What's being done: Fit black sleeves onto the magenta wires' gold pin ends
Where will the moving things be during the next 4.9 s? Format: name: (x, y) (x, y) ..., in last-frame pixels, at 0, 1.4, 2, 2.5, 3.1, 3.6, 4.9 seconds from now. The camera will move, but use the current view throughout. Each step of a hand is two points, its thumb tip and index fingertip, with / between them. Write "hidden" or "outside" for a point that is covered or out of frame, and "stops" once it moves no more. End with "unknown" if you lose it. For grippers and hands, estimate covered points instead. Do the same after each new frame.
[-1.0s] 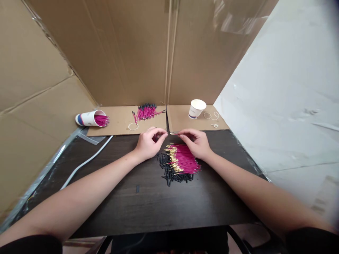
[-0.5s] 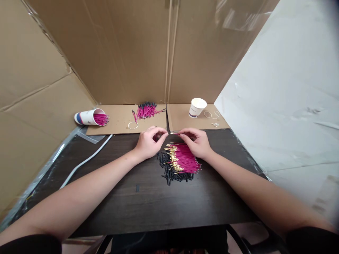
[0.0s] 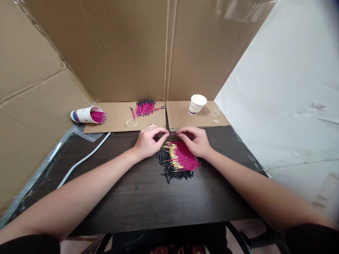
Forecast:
magenta wire with gold pin: (176, 132) (176, 133) (179, 131) (169, 135) (155, 135) (156, 137) hidden
small black sleeve: (170, 133) (171, 133) (175, 125) (163, 126) (152, 124) (154, 126) hidden
left hand: (168, 135)/(168, 134) (169, 136)/(171, 135) (171, 136)/(171, 137) (168, 130)/(165, 135) (154, 129)/(151, 133) (155, 130)/(151, 132) (164, 152)/(162, 151)
right hand: (179, 134)/(176, 135) (177, 136)/(175, 137) (179, 134)/(187, 136) (177, 139)/(183, 139) (179, 136)/(181, 135) (178, 139)/(179, 138) (178, 140)/(179, 142)

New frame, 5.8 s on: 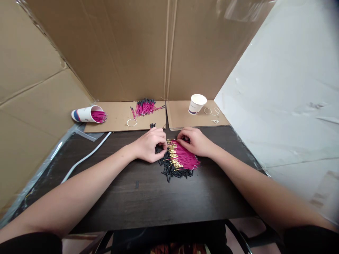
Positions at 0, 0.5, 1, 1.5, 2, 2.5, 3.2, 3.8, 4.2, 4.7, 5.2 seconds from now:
magenta wire with gold pin: hidden (179, 140) (181, 130) (180, 130) (180, 131) (181, 130) (177, 129) (177, 131) (176, 132) stops
small black sleeve: hidden hidden hidden hidden hidden (167, 144) (168, 129) (168, 131) (170, 132) stops
left hand: (164, 151)/(164, 152) (165, 152)/(165, 151) (165, 150)/(165, 152) (164, 153)/(165, 152) (161, 151)/(163, 151) (165, 146)/(164, 146) (165, 133)/(169, 128) (167, 133)/(169, 132) (168, 134)/(170, 134) stops
right hand: (179, 140)/(180, 142) (180, 138)/(180, 141) (182, 132)/(182, 135) (181, 133)/(181, 136) (181, 133)/(182, 135) (182, 132)/(182, 135) (180, 133)/(177, 130) (180, 132)/(177, 133) (179, 134)/(176, 134) stops

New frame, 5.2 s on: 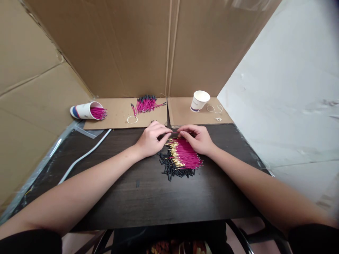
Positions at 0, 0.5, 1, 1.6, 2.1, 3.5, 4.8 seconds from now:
magenta wire with gold pin: (177, 131) (179, 128) (177, 131) (157, 132) (158, 134) hidden hidden
small black sleeve: (173, 131) (171, 128) (170, 126) (153, 120) (154, 123) hidden hidden
left hand: (171, 134)/(173, 133) (169, 133)/(169, 129) (175, 131)/(176, 133) (153, 124)/(151, 129) (155, 128)/(152, 131) (168, 147)/(167, 148) (167, 150)/(167, 151)
right hand: (181, 133)/(177, 132) (181, 130)/(181, 129) (179, 135)/(185, 136) (181, 135)/(183, 130) (180, 139)/(181, 139) (181, 138)/(182, 140) (183, 131)/(183, 129)

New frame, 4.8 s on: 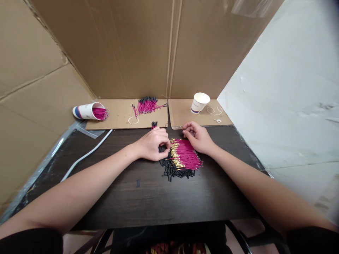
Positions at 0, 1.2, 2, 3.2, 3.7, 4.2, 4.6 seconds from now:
magenta wire with gold pin: (182, 128) (182, 129) (181, 129) (180, 134) stops
left hand: (167, 150)/(167, 152) (167, 150)/(166, 151) (172, 141)/(172, 142) (171, 135)/(173, 134) stops
right hand: (183, 132)/(183, 130) (183, 132)/(183, 130) (182, 132)/(180, 132) (179, 135)/(179, 137) (178, 136)/(178, 138) stops

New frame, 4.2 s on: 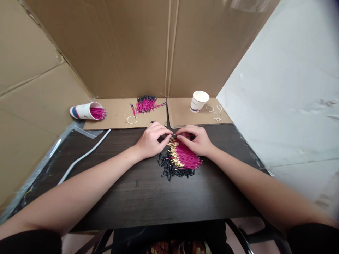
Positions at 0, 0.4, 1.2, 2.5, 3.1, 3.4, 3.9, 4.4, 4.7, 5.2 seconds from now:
magenta wire with gold pin: (177, 135) (177, 134) (178, 134) (178, 137) (174, 131) (174, 125) (172, 126) stops
small black sleeve: (174, 134) (174, 134) (173, 134) (182, 129) (189, 123) (181, 130) (184, 126) (183, 128) stops
left hand: (171, 136)/(172, 135) (171, 136)/(172, 136) (171, 135)/(172, 135) (175, 141)/(172, 145) (170, 136)/(168, 141) (169, 131)/(167, 134) (166, 127)/(167, 128) (164, 126)/(167, 128) stops
right hand: (178, 136)/(176, 136) (177, 136)/(174, 137) (178, 137)/(178, 138) (178, 135)/(179, 136) (185, 126)/(186, 129) (180, 133)/(182, 136) (182, 130)/(187, 135) (181, 132)/(186, 137) (181, 133)/(185, 137) (181, 132)/(180, 133)

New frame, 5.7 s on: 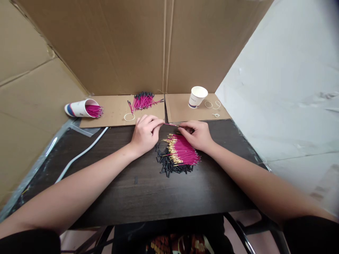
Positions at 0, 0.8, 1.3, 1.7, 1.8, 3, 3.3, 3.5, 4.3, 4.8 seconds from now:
magenta wire with gold pin: (169, 124) (171, 125) (171, 125) (171, 125) (171, 125) (171, 125) (171, 125) (171, 126) (180, 123) (185, 120)
small black sleeve: (177, 126) (177, 126) (178, 126) (178, 126) (178, 126) (179, 126) (179, 126) (179, 126) (190, 120) (187, 111)
left hand: (160, 124)/(164, 124) (164, 126)/(166, 127) (164, 126)/(165, 127) (164, 126)/(165, 127) (163, 126)/(165, 127) (164, 125)/(165, 127) (164, 125)/(165, 127) (164, 126)/(165, 128) (171, 127)/(172, 125) (165, 126)/(165, 126)

